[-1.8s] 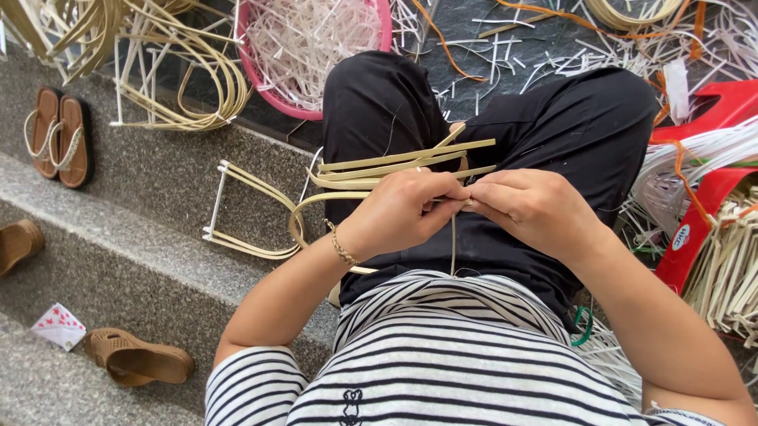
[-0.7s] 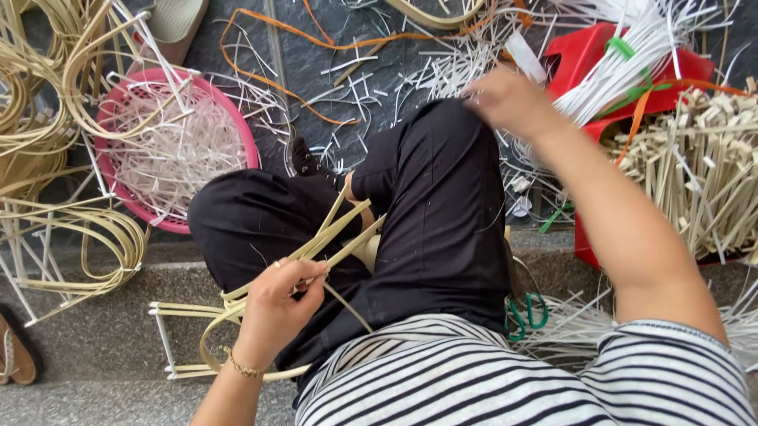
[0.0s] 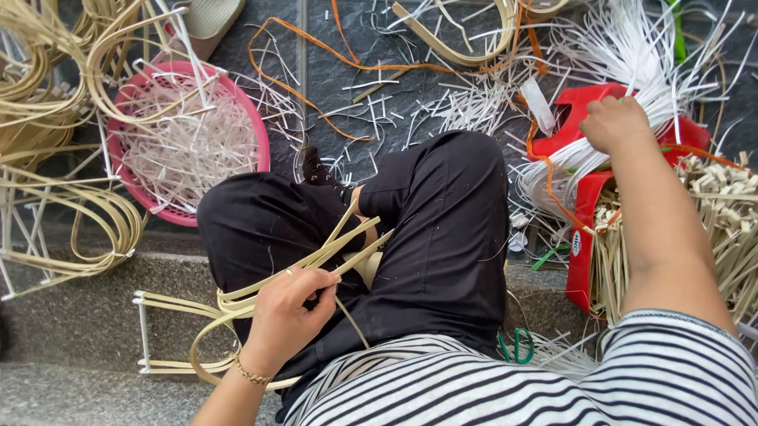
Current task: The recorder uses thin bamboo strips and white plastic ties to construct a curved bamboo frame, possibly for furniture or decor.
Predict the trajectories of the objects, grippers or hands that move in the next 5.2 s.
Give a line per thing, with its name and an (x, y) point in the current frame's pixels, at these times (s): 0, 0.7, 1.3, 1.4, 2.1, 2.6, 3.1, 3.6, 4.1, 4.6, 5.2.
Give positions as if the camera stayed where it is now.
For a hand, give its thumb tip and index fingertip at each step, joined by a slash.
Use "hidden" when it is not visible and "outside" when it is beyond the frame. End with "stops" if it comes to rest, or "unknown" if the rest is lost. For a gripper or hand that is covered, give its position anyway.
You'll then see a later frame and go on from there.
curved U-shaped bamboo strip: (194, 353) (168, 394) (174, 401) (182, 399) (179, 403) (174, 405) (179, 400) (172, 396) (176, 405) (184, 380) (187, 401)
short straight bamboo stick: (351, 319) (332, 351) (325, 362) (333, 357) (329, 367) (327, 368) (334, 362) (333, 363) (335, 354) (343, 343) (344, 353)
long white plastic tie: hidden (335, 278) (403, 199) (429, 99) (412, 312) (337, 227) (312, 247) (373, 239) (378, 228) (338, 261) (328, 278)
left hand: (333, 287)/(332, 281) (327, 313)/(324, 311) (319, 310)/(315, 307) (324, 305)/(321, 299) (323, 318)/(323, 305) (329, 323)/(323, 311) (331, 317)/(330, 311) (338, 316)/(324, 318) (332, 324)/(327, 311) (334, 306)/(341, 292) (339, 327)/(343, 318)
right hand: (595, 130)/(595, 130) (375, 256)/(364, 255) (557, 163)/(554, 156) (516, 196)/(515, 189) (345, 322)/(339, 327) (341, 289)/(339, 283) (364, 318)/(367, 316) (352, 321)/(362, 313) (345, 281)/(354, 288) (345, 333)/(353, 327) (353, 346)/(365, 340)

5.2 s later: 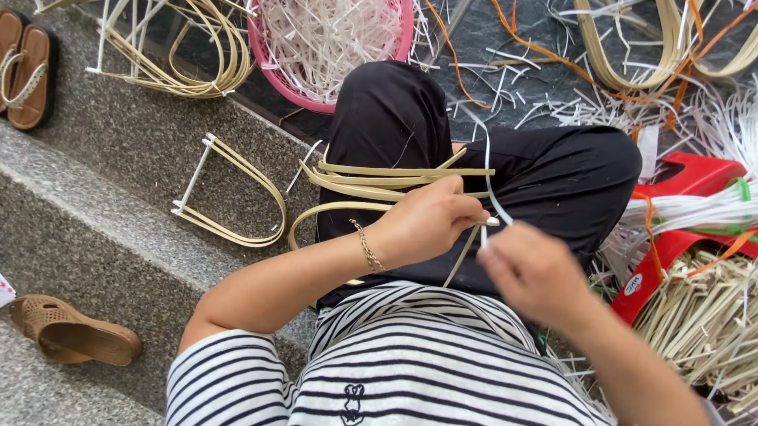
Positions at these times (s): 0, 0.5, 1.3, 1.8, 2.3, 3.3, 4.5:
curved U-shaped bamboo strip: (291, 230) (291, 226) (301, 215) (285, 230) (301, 223) (299, 214) (295, 225)
short straight bamboo stick: (463, 253) (457, 264) (455, 256) (452, 247) (464, 252) (449, 236) (463, 134)
long white plastic tie: (488, 178) (490, 154) (607, 255) (582, 211) (533, 137) (597, 197) (520, 187)
left hand: (471, 228)/(479, 222) (460, 247)/(466, 238) (465, 228)/(465, 222) (468, 212)/(454, 202) (465, 226)/(467, 218) (450, 201)/(448, 188) (380, 115)/(371, 118)
right hand: (482, 248)/(490, 250) (438, 246)/(440, 252) (697, 249)/(671, 267) (519, 227)/(505, 243) (478, 217)/(478, 215) (717, 144)/(690, 136) (675, 275)/(659, 263)

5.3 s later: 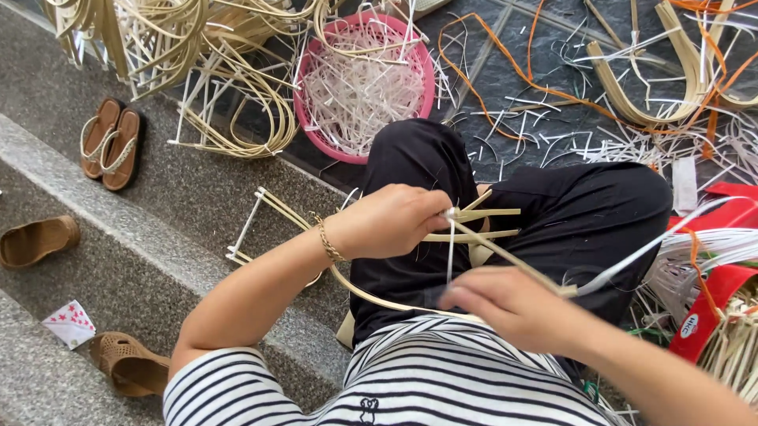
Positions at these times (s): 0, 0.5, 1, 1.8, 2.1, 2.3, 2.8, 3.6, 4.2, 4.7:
curved U-shaped bamboo strip: (339, 277) (337, 276) (349, 276) (353, 277) (354, 277) (351, 276) (347, 279) (359, 287) (348, 285) (347, 283)
short straight bamboo stick: (512, 258) (520, 241) (530, 249) (534, 261) (529, 287) (534, 251) (510, 246) (505, 271) (505, 249) (507, 263)
long white plastic tie: (598, 282) (474, 270) (480, 279) (517, 205) (493, 237) (483, 278) (462, 259) (592, 275) (471, 266) (466, 283)
left hand: (443, 224)/(433, 218) (448, 226)/(445, 216) (460, 239)/(448, 230) (461, 259)/(461, 249) (466, 259)/(469, 252) (469, 235)/(456, 232) (454, 231)/(453, 227) (453, 252)/(440, 246) (460, 241)/(450, 236) (462, 245)/(458, 243)
right hand: (456, 287)/(448, 294) (494, 295)/(475, 291) (499, 308)/(480, 301) (527, 202)/(522, 194) (502, 234)/(505, 228) (494, 300)/(491, 302) (480, 304)/(468, 291) (482, 238)/(486, 253) (488, 287)/(469, 283) (479, 294)/(459, 290)

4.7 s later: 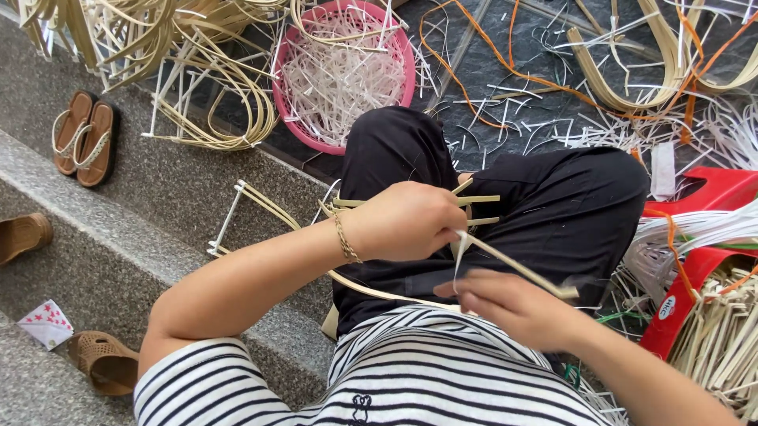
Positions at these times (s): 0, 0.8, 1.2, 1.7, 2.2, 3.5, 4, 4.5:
curved U-shaped bamboo strip: (335, 277) (342, 282) (342, 283) (343, 281) (339, 281) (346, 285) (346, 283) (305, 233)
short straight bamboo stick: (496, 253) (478, 240) (482, 244) (469, 238) (479, 240) (473, 250) (476, 261) (465, 251)
long white plastic tie: (456, 275) (481, 256) (483, 234) (485, 250) (458, 263) (457, 278) (466, 260) (471, 224)
left hand: (452, 236)/(447, 234) (444, 241)/(432, 237) (446, 236)/(433, 234) (442, 238)/(429, 237) (449, 237)/(434, 234) (451, 247)/(434, 244) (460, 254)/(442, 250) (454, 250)/(446, 247)
right hand: (469, 285)/(449, 282) (494, 270)/(480, 269) (498, 245)/(493, 241) (495, 266)/(483, 264) (469, 289)/(452, 280) (470, 299)/(454, 293) (466, 275)/(454, 271) (477, 230)/(470, 240)

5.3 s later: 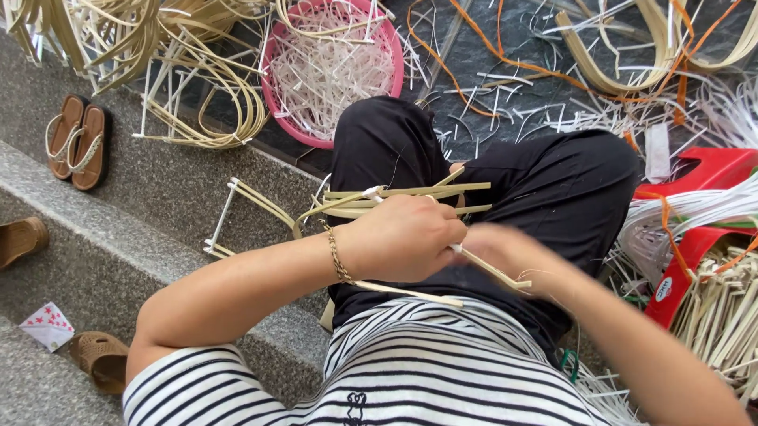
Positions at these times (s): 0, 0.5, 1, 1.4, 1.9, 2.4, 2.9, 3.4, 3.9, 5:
short straight bamboo stick: (456, 247) (449, 246) (430, 221) (431, 229) (426, 217) (429, 231) (427, 232) (417, 227) (407, 217) (404, 212)
long white plastic tie: (457, 248) (474, 212) (482, 227) (488, 219) (464, 263) (458, 277) (569, 256) (476, 224) (478, 245) (474, 220)
left hand: (452, 255)/(443, 248) (449, 256)/(437, 247) (438, 246)/(427, 240) (446, 250)/(433, 246) (448, 240)/(435, 237) (452, 249)/(441, 247) (454, 260)/(444, 256) (451, 261)/(440, 255) (449, 251)/(434, 246) (454, 254)/(440, 248)
right hand: (470, 247)/(464, 258) (474, 231)/(474, 237) (487, 243)/(479, 244) (490, 230)/(487, 239) (484, 266)/(473, 269) (466, 294)/(448, 292) (466, 251)/(458, 259) (475, 241)/(475, 249) (479, 258)/(476, 257) (482, 235)/(474, 246)

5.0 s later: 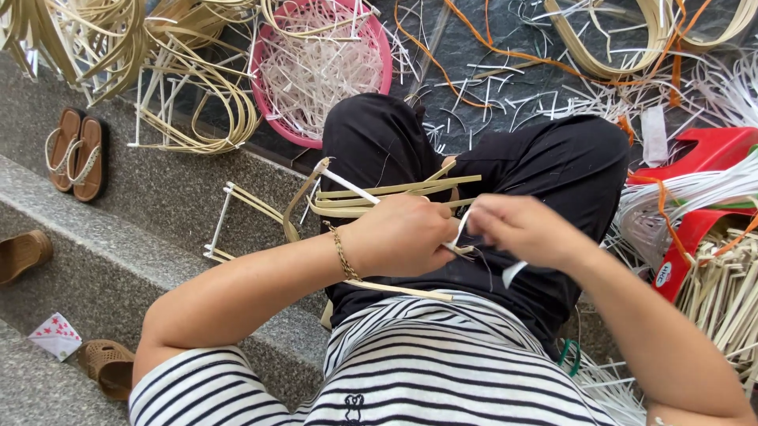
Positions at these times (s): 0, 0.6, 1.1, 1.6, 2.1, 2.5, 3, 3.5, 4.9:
curved U-shaped bamboo strip: (291, 237) (330, 278) (318, 275) (373, 293) (374, 300) (328, 291) (304, 285) (284, 259) (293, 243)
short straight bamboo stick: (396, 213) (393, 198) (343, 137) (359, 181) (363, 189) (338, 201) (415, 271) (437, 275) (438, 268)
long white plastic tie: (467, 218) (457, 262) (394, 111) (499, 105) (382, 102) (309, 188) (411, 163) (423, 141) (497, 271)
left hand: (446, 253)/(433, 248) (449, 235)/(437, 231) (408, 150)/(409, 141) (421, 198)/(427, 189) (427, 209)/(438, 199) (424, 228)/(418, 214) (406, 228)/(410, 238) (441, 249)/(435, 242) (441, 225)/(445, 217)
right hand: (476, 232)/(469, 244) (468, 269)/(463, 269) (471, 254)/(475, 243) (456, 214)/(440, 195) (440, 223)/(428, 204) (428, 235)/(419, 224) (418, 251)/(408, 254) (432, 189)/(436, 198) (458, 281)/(454, 263)

